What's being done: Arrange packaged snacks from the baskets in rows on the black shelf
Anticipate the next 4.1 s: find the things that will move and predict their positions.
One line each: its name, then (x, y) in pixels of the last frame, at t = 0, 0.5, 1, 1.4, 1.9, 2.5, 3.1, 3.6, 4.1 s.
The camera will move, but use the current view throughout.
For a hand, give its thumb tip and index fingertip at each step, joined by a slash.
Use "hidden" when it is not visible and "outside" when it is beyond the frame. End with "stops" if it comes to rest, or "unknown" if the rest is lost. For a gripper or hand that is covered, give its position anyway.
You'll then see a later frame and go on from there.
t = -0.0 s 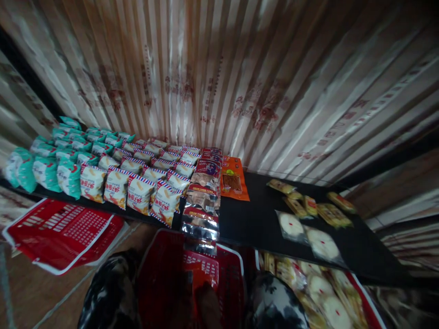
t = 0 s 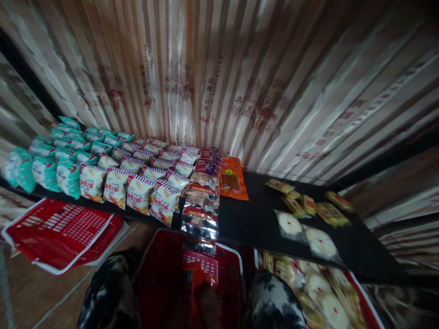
orange snack stick packet: hidden (187, 288) (174, 316) outside outside (271, 241) (240, 191) (234, 186) (233, 187)

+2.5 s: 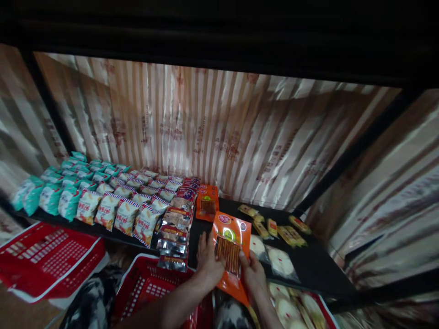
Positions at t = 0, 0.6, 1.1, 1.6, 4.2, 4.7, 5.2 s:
orange snack stick packet: (228, 253) (213, 213) (209, 209) stops
orange snack stick packet: hidden hidden hidden hidden (164, 306) (135, 327) (175, 326)
left hand: (221, 260)/(212, 233) (219, 223)/(215, 214) (218, 219)/(213, 215) (219, 220)/(216, 219) unknown
right hand: (240, 251)/(236, 249) (222, 210)/(220, 212) (217, 206)/(220, 205) (216, 208)/(217, 207) (166, 310)/(163, 314) outside (185, 328)/(184, 321)

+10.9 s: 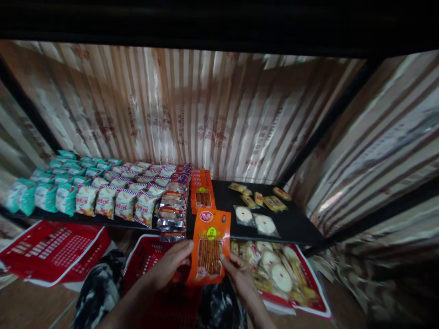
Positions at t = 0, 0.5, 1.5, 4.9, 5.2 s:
orange snack stick packet: (210, 250) (220, 239) (206, 203) stops
left hand: (195, 245)/(204, 245) (214, 232)/(213, 232) (203, 216)/(200, 207) (155, 257)/(159, 262) (153, 264)/(154, 268)
right hand: (221, 255)/(214, 252) (229, 245)/(227, 236) (216, 201)/(216, 198) (167, 280)/(164, 280) (169, 276)/(167, 274)

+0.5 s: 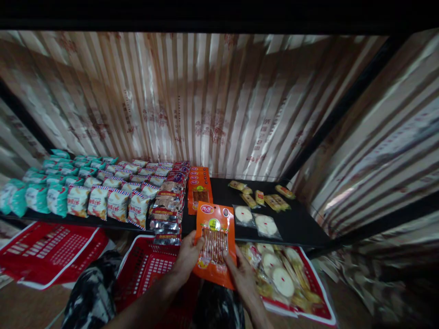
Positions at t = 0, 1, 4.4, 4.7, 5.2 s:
orange snack stick packet: (215, 244) (202, 204) stops
orange snack stick packet: hidden hidden (156, 294) (152, 295) (173, 295)
left hand: (208, 237)/(207, 236) (199, 217)/(197, 207) (149, 260)/(153, 266) (144, 269)/(146, 274) (153, 289)/(154, 265)
right hand: (224, 251)/(223, 240) (213, 202)/(214, 198) (161, 284)/(158, 283) (161, 282)/(160, 279) unknown

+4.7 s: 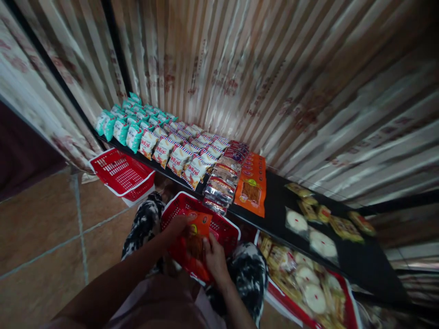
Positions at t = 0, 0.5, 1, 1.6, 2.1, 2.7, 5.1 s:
orange snack stick packet: (196, 243) (228, 258) (268, 252) (263, 209) (259, 201) (257, 198) (259, 194)
left hand: (194, 222)/(194, 226) (209, 242)/(208, 224) (249, 249)/(248, 245) (250, 222)/(250, 210) (249, 213)/(247, 203) (248, 213)/(246, 202) unknown

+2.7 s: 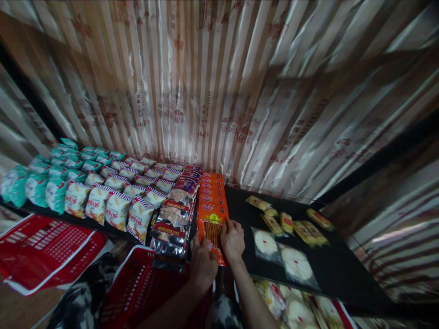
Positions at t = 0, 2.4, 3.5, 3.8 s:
orange snack stick packet: hidden (148, 324) (221, 292) (217, 259)
right hand: (226, 225)/(226, 218) (154, 320)/(148, 311) (234, 266)/(236, 251) (231, 241)/(234, 229)

